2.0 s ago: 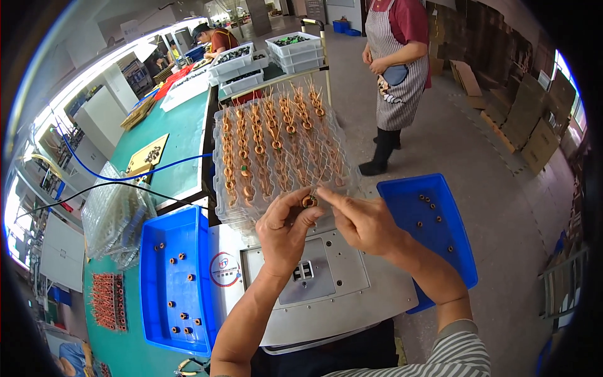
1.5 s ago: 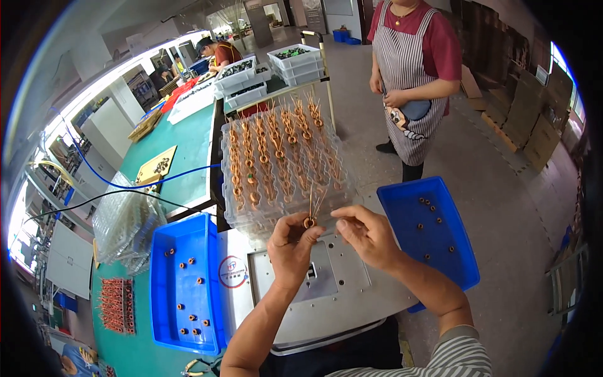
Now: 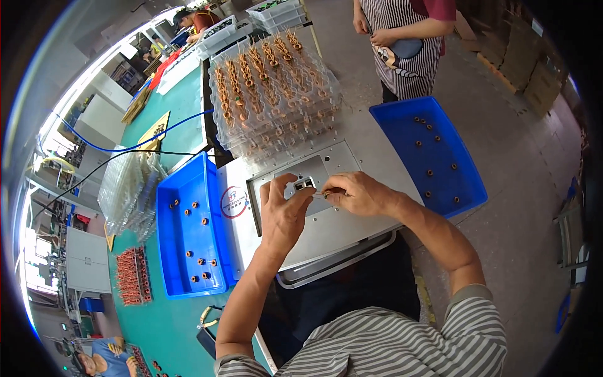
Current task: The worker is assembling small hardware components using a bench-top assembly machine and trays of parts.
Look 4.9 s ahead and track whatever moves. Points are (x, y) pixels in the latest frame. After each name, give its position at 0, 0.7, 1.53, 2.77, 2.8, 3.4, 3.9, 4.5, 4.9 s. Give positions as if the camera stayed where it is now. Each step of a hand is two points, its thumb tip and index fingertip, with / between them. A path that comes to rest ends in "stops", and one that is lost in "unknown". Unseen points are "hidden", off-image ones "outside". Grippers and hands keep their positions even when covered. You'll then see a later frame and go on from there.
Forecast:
copper-wound ring coil with wire leads: (327, 192) (336, 195) (344, 188) (311, 164) (310, 165) (302, 175) (302, 181) (302, 185) (302, 187)
left hand: (307, 198)/(313, 187) (313, 206)/(322, 202) (323, 191)/(318, 193) (286, 187)/(289, 188) (286, 188)/(289, 189) (289, 186)/(293, 187) (292, 186)/(295, 187) (294, 191)/(297, 191) (289, 190)/(293, 191)
right hand: (329, 196)/(326, 189) (331, 208)/(332, 193) (337, 199)/(341, 185) (307, 169)/(315, 162) (306, 171)/(314, 163) (306, 178)/(308, 171) (307, 182)/(309, 175) (308, 188)/(310, 182) (307, 188)/(308, 182)

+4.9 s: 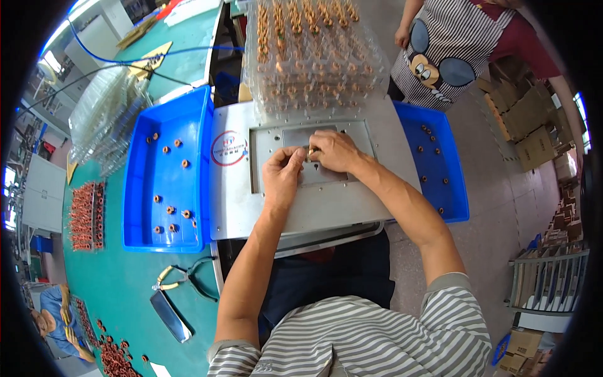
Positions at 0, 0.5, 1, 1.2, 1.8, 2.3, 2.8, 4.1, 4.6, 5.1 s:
copper-wound ring coil with wire leads: (311, 153) (342, 128) (375, 109) (385, 103) (421, 65) (421, 66) (428, 75) hidden hidden hidden
right hand: (312, 156)/(315, 150) (341, 134)/(340, 128) (371, 114)/(374, 104) (380, 107)/(383, 98) (424, 64)/(419, 65) (425, 65)/(420, 68) (431, 74)/(427, 74) (429, 107)/(429, 105) (375, 52)/(376, 46) (344, 17)/(349, 15)

